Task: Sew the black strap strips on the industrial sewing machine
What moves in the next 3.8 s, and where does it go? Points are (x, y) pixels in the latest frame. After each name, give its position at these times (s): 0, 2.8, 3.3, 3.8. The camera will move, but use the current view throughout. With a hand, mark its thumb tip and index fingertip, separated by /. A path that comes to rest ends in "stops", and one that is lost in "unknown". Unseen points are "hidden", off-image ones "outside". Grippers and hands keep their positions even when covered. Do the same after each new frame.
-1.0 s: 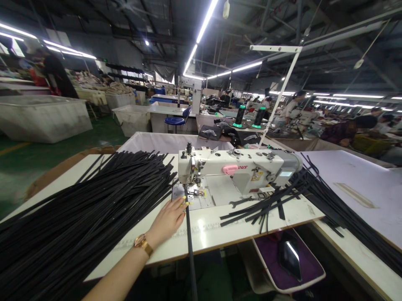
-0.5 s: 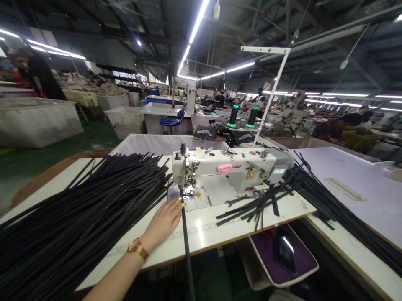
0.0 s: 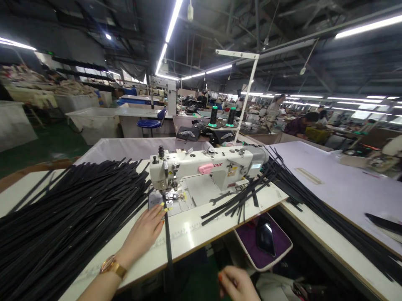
black strap strip: (168, 247) (162, 195) (163, 195) (146, 188)
left hand: (163, 222)/(167, 210) (162, 216)/(168, 206) (163, 216)/(167, 206) (147, 195)/(150, 196)

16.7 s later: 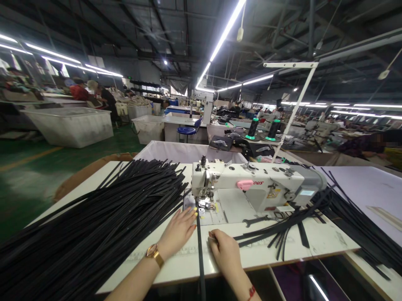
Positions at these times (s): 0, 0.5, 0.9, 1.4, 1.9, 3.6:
black strap strip: (200, 251) (199, 231) (198, 216) (197, 202) stops
left hand: (195, 225)/(199, 215) (194, 224)/(199, 215) (194, 224)/(199, 214) (194, 224)/(199, 213) (195, 223)/(199, 212) (188, 202)/(189, 203)

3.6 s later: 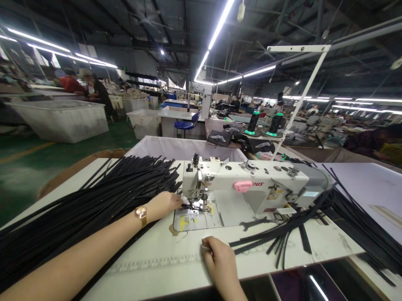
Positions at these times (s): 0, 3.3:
left hand: (181, 205)/(181, 205) (186, 227)/(193, 217)

